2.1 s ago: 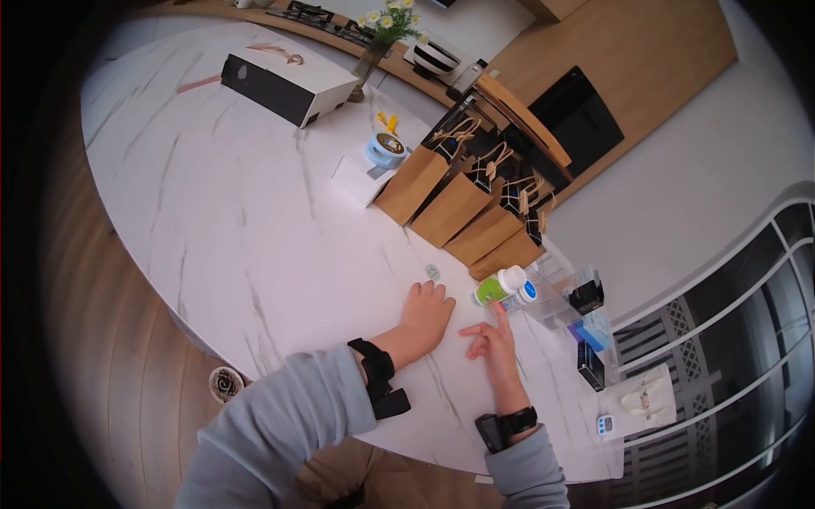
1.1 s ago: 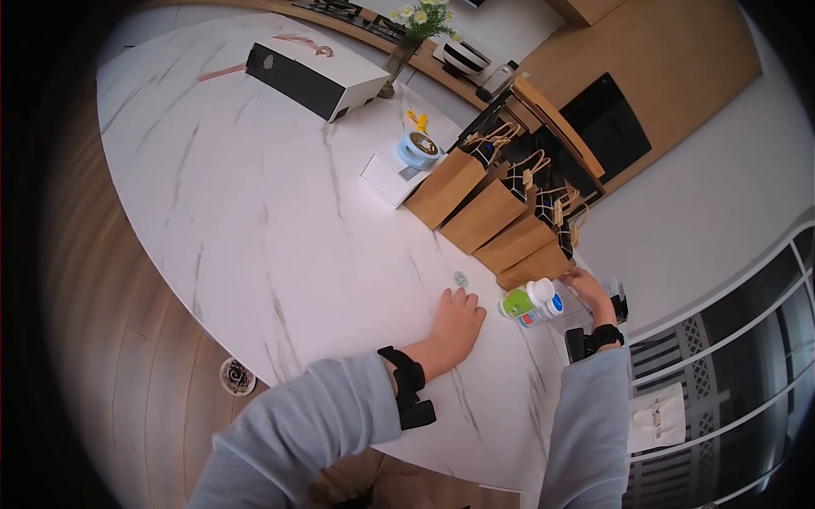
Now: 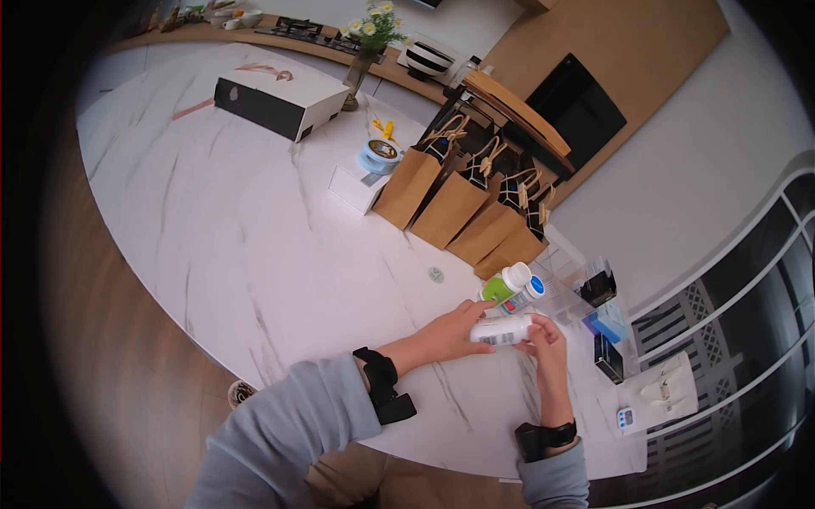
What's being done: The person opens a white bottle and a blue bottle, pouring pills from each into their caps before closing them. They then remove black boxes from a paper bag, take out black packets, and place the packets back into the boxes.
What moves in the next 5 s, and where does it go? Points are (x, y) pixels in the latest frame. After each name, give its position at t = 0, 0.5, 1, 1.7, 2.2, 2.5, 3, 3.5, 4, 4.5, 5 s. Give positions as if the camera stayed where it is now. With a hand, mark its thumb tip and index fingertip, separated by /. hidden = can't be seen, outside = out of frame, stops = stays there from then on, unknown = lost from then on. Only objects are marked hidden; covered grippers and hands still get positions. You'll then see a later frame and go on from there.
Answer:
white pill bottle with green and white label: (500, 331) (485, 345) (495, 341) (490, 339) (490, 338) (489, 333) (489, 330) (491, 335) (491, 330) stops
white bottle cap: (528, 327) (505, 350) (522, 344) (508, 343) (508, 342) (510, 339) (498, 347) (495, 350) (499, 348) (499, 347) (508, 345)
left hand: (489, 348)/(490, 308) (489, 362)/(487, 336) (494, 349)/(481, 341) (493, 356)/(491, 329) (493, 356)/(489, 330) (493, 353)/(490, 326) (471, 338)/(502, 320) (469, 333)/(508, 329) (473, 337)/(506, 322) (475, 340)/(504, 318) (480, 342)/(500, 312)
right hand: (533, 325)/(529, 317) (507, 340)/(506, 345) (526, 350)/(525, 331) (500, 355)/(508, 334) (501, 353)/(514, 337) (501, 348)/(516, 330) (486, 360)/(500, 328) (484, 363)/(491, 332) (489, 362)/(495, 331) (492, 361)/(496, 331) (501, 358)/(505, 330)

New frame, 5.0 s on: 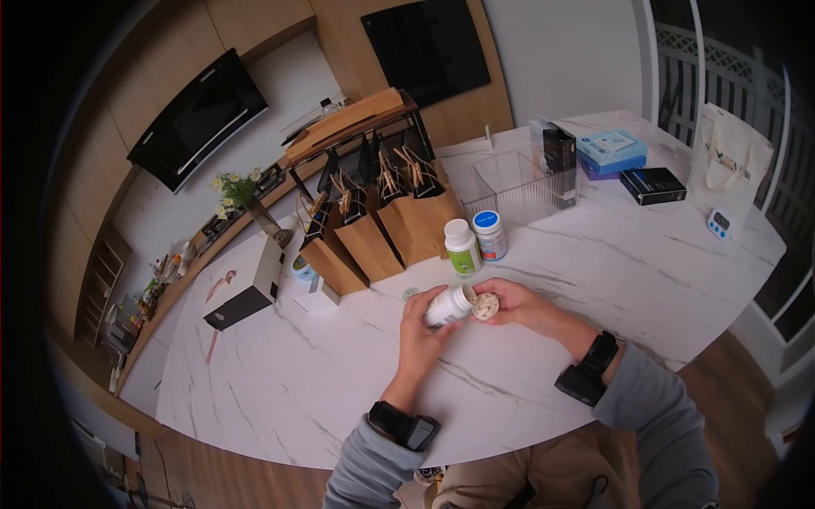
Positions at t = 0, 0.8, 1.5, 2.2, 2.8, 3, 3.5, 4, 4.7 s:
white pill bottle with green and white label: (450, 307) (450, 310) (457, 315) (459, 313) (464, 314) (463, 315) (460, 315) (472, 329) (473, 330)
white bottle cap: (485, 305) (495, 279) (487, 292) (486, 290) (482, 299) (483, 300) (493, 281) (484, 291) (485, 303)
small pile of off-white pills: (485, 307) (495, 279) (486, 295) hidden hidden hidden (462, 302) hidden hidden
left hand: (458, 324)/(447, 290) (465, 325)/(446, 295) (468, 331)/(455, 299) (470, 329)/(456, 298) (473, 331)/(457, 297) (477, 332)/(462, 299) (474, 333)/(458, 294) (481, 335)/(473, 308) (477, 329)/(479, 314)
right hand: (486, 323)/(472, 296) (493, 296)/(491, 255) (491, 310)/(477, 268) (490, 311)/(476, 262) (487, 313)/(477, 288) (487, 316)/(474, 289) (507, 268)/(486, 264) (493, 288)/(481, 270) (486, 305)/(474, 290)

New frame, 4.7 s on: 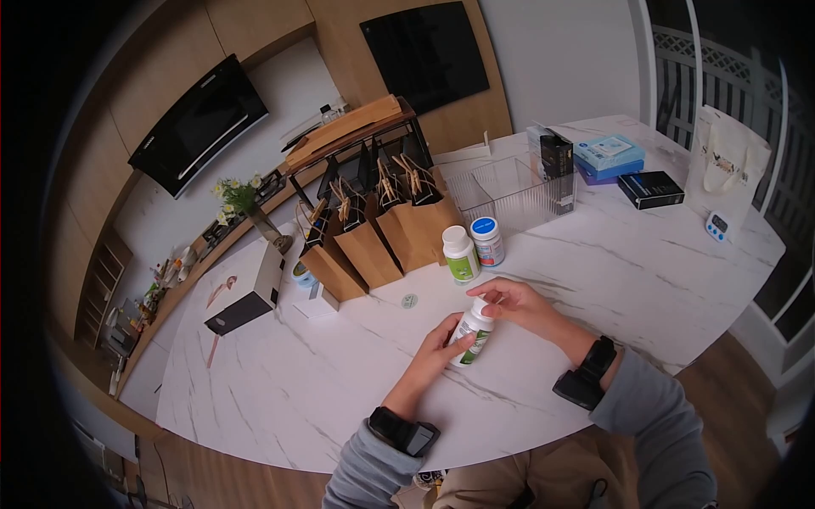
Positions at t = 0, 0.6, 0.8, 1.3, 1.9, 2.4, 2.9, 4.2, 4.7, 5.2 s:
white bottle cap: (483, 309) (479, 305) (477, 306) (476, 307) (477, 309) (492, 323) (480, 314) (476, 313) (477, 321) (483, 318)
left hand: (474, 335)/(477, 320) (468, 328)/(474, 319) (462, 323)/(470, 319) (456, 320)/(470, 320) (455, 319)/(471, 328) (472, 330)/(479, 328) (461, 321)/(473, 324) (450, 322)/(468, 327) (456, 330)/(469, 339) (460, 333)/(474, 335)
right hand: (484, 311)/(472, 296) (484, 308)/(469, 296) (484, 306)/(467, 294) (485, 310)/(464, 295) (486, 310)/(467, 299) (483, 312)/(490, 320) (488, 302)/(478, 309) (488, 326)/(468, 304) (484, 325)/(471, 312) (494, 284)/(482, 315)

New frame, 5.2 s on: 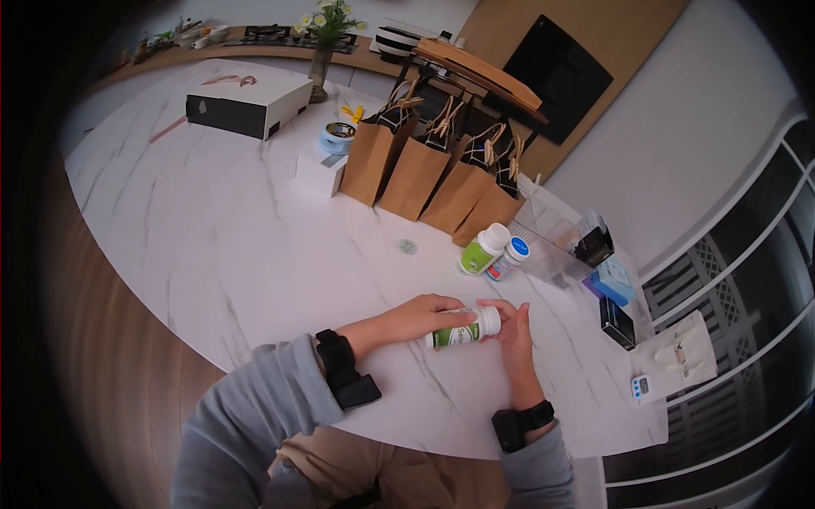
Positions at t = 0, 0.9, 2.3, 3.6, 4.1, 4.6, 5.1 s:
white pill bottle with green and white label: (460, 328) (460, 324) (502, 310) (530, 274) (563, 236) (526, 222) hidden
white bottle cap: (489, 321) (487, 314) (525, 296) (542, 262) (584, 224) (535, 210) hidden
left hand: (474, 320)/(465, 327) (473, 308)/(464, 325) (467, 311)/(469, 286) (454, 317)/(470, 308) (452, 320)/(469, 313) (463, 323)/(471, 316) (464, 323)/(470, 319)
right hand: (520, 302)/(481, 315) (539, 299)/(485, 297) (515, 304)/(521, 284) (546, 275)/(561, 258) (576, 223)/(587, 223) (525, 213)/(541, 207) (516, 213)/(531, 213)

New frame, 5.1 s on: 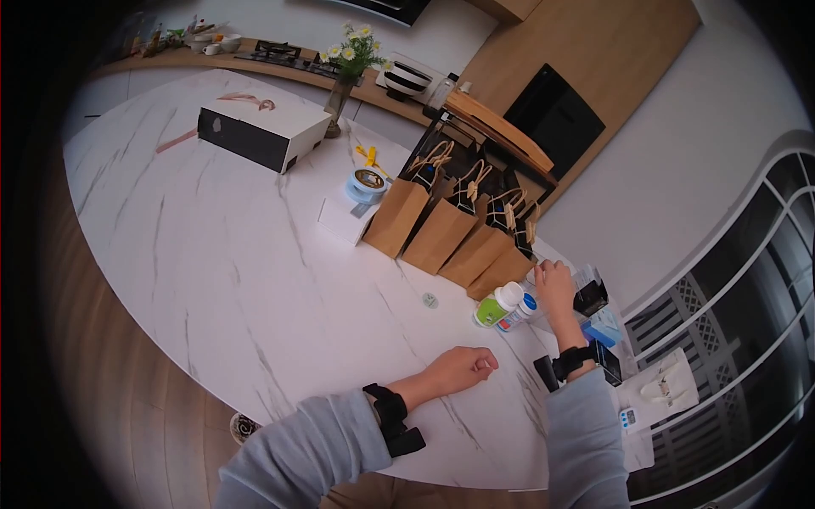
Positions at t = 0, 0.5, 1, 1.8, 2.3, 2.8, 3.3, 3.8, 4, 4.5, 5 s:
white bottle with lime green label: (498, 305) (515, 289) (563, 286) (536, 298) stops
blue pill bottle with blue-topped cap: (517, 313) (517, 313) (517, 313) (514, 311) (513, 311) (530, 333) (537, 341) (537, 364) (539, 378) (597, 294) (568, 295)
right hand: (529, 272)/(541, 271) (524, 286)/(539, 277) (571, 275)/(584, 274) (522, 309)/(535, 300) (522, 307)/(529, 294) (524, 327)/(534, 317) (531, 321)/(547, 311) (535, 343)/(540, 343) (539, 360)/(540, 359) (605, 288)/(617, 280) (564, 291)/(576, 283)

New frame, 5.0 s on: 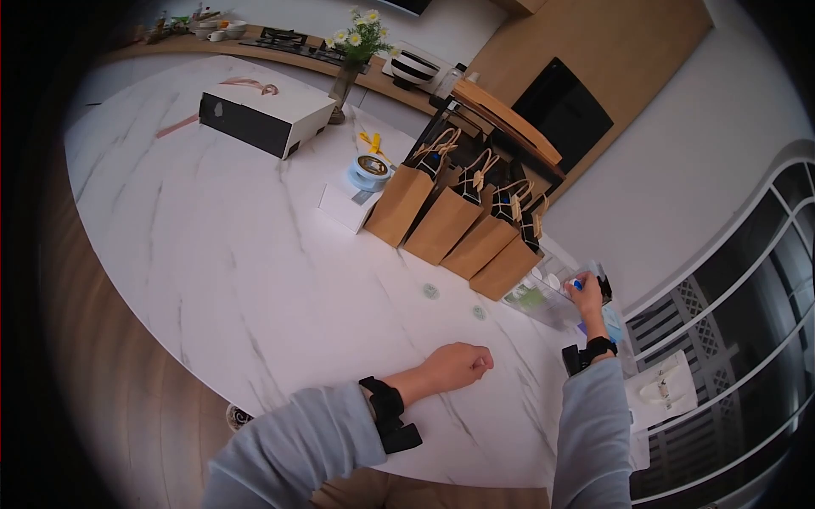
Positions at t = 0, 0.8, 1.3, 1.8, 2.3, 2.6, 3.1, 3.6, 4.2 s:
blue pill bottle with blue-topped cap: (572, 291) (553, 303) stops
brown paper bag with handles: (401, 204) (401, 204) (401, 204) (401, 204) (401, 204) (402, 207) (485, 312) (519, 353) (523, 355)
left hand: (483, 367)/(486, 365) (478, 368)/(486, 363) (413, 275)/(418, 274) (428, 267)/(432, 271) (445, 128)/(460, 97) (451, 132)/(446, 131) (573, 222)/(563, 220) (572, 336)/(579, 314) (579, 337)/(585, 323)
right hand: (568, 286)/(580, 279) (528, 344)/(516, 337) (529, 350)/(518, 344) (522, 348)/(513, 341) stops

